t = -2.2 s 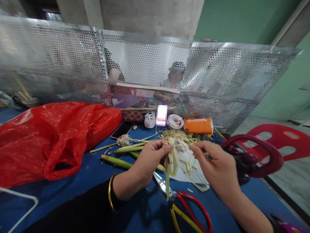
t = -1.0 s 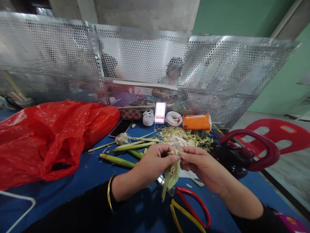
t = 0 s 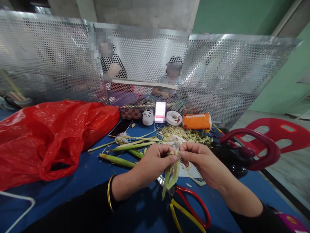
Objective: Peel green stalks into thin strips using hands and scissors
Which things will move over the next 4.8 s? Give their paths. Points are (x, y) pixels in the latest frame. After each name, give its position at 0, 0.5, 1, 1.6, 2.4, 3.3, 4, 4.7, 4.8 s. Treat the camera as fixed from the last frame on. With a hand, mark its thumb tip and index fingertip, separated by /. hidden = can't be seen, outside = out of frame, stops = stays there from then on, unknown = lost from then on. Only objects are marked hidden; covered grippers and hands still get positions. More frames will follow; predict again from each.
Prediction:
pale green stalk strip: (172, 170) (170, 166) (170, 156) (172, 156) (173, 150) (172, 150) (174, 152) stops
left hand: (181, 158)/(176, 162) (177, 151)/(172, 157) (173, 144)/(171, 151) (177, 153)/(178, 150) (176, 151)/(176, 149) (178, 152)/(178, 149) (181, 157)/(179, 156) (183, 161)/(178, 156) (183, 163)/(178, 158)
right hand: (178, 152)/(182, 157) (190, 138)/(197, 150) (172, 149)/(174, 158) (186, 144)/(178, 141) (182, 150)/(178, 150) (182, 149)/(175, 148) (182, 149)/(175, 148) (181, 150)/(181, 156) (180, 151)/(179, 156)

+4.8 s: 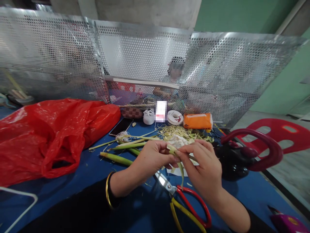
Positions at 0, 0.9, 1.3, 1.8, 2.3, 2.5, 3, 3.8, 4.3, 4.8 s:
pale green stalk strip: (175, 153) (182, 169) (185, 169) (180, 166) (178, 159) (176, 160) (175, 154) (169, 146) (167, 146) (165, 147)
left hand: (183, 162)/(178, 157) (178, 178)/(182, 180) (191, 193)/(189, 192) (186, 160)/(187, 168) (181, 148)/(178, 156) (179, 147)/(178, 155) (176, 143)/(176, 149) (172, 140)/(173, 143) (173, 145)/(171, 146) (171, 144)/(171, 143)
right hand: (181, 151)/(180, 156) (180, 149)/(183, 155) (206, 131)/(206, 136) (196, 132)/(195, 127) (178, 150)/(179, 154) (181, 148)/(182, 155) (189, 144)/(187, 144) (188, 148)/(187, 142) (167, 158)/(168, 169) (166, 167)/(169, 178)

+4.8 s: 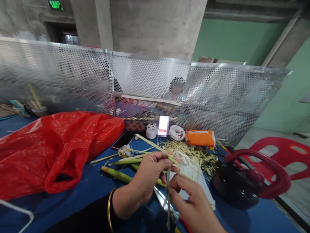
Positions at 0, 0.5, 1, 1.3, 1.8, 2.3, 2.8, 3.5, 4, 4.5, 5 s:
pale green stalk strip: (170, 164) (173, 163) (173, 163) (174, 166) (177, 169) (178, 170) (180, 175) (182, 180) (174, 161) (175, 163) (175, 163)
left hand: (176, 162)/(176, 161) (178, 166)/(178, 165) (179, 164)/(178, 165) (176, 160)/(175, 160) (181, 165)/(178, 169) (182, 172)/(178, 175) (186, 178)/(185, 188) (191, 192)/(191, 201) (181, 164)/(180, 163) (182, 166)/(181, 162) (180, 166)/(178, 159)
right hand: (171, 188)/(174, 200) (177, 168)/(177, 171) (179, 170)/(182, 179) (181, 171)/(183, 179) (182, 165)/(182, 170) (188, 164)/(186, 169) (183, 166)/(179, 171) (179, 170)/(181, 175) (174, 178)/(172, 181) (176, 177)/(173, 185) (175, 178)/(172, 188)

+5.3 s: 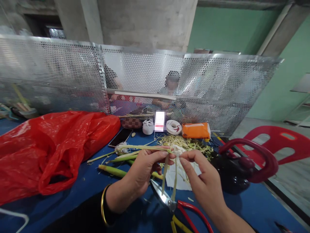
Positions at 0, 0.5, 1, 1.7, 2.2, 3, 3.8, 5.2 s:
pale green stalk strip: (170, 155) (170, 158) (172, 161) (176, 167) (172, 171) (170, 157) stops
left hand: (170, 154)/(173, 151) (172, 155)/(171, 154) (174, 152)/(174, 166) (181, 167)/(181, 178) (179, 183)/(185, 190) (176, 162)/(176, 159) (175, 160)/(174, 159) (178, 162)/(175, 156)
right hand: (183, 160)/(182, 164) (176, 163)/(178, 172) (179, 159)/(174, 155) (180, 158)/(174, 159) (173, 167)/(177, 170) (179, 163)/(179, 165) (180, 161)/(180, 166) (173, 170)/(173, 181)

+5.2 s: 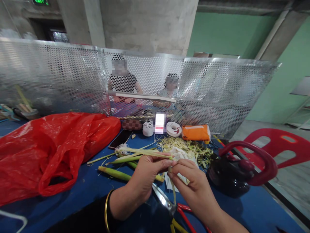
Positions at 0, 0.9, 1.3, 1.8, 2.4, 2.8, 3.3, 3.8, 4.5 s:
pale green stalk strip: (170, 159) (169, 159) (168, 160) (169, 159) (170, 162) (172, 166) (171, 168) (171, 170) (175, 174)
left hand: (178, 163)/(175, 158) (172, 157)/(171, 159) (171, 156)/(168, 158) (171, 157)/(169, 158) (176, 162)/(175, 169) (176, 168)/(176, 170) (180, 177)/(179, 185) (182, 178)/(180, 183) (192, 205)/(186, 211)
right hand: (172, 172)/(173, 184) (174, 164)/(173, 166) (174, 167)/(177, 176) (176, 162)/(178, 171) (178, 161)/(175, 164) (181, 160)/(179, 163) (173, 166)/(171, 167) (177, 161)/(174, 166) (172, 172)/(175, 178)

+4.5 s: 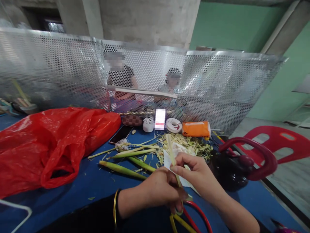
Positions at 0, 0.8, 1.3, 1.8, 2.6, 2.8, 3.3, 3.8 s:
pale green stalk strip: (175, 168) (162, 158) (168, 169) (173, 161) (173, 164) (170, 166) (165, 161) (178, 167)
left hand: (191, 198)/(185, 204) (170, 150)/(169, 157) (175, 156)/(173, 163) (176, 157)/(175, 159) (176, 156)/(173, 156) (172, 152)/(168, 149) (174, 159)/(170, 158) (178, 168)/(178, 169)
right hand: (172, 166)/(175, 172) (168, 182)/(157, 177) (174, 175)/(167, 177) (176, 154)/(176, 160) (175, 153)/(175, 159) (174, 157)/(176, 162) (170, 172)/(161, 168) (180, 159)/(178, 164)

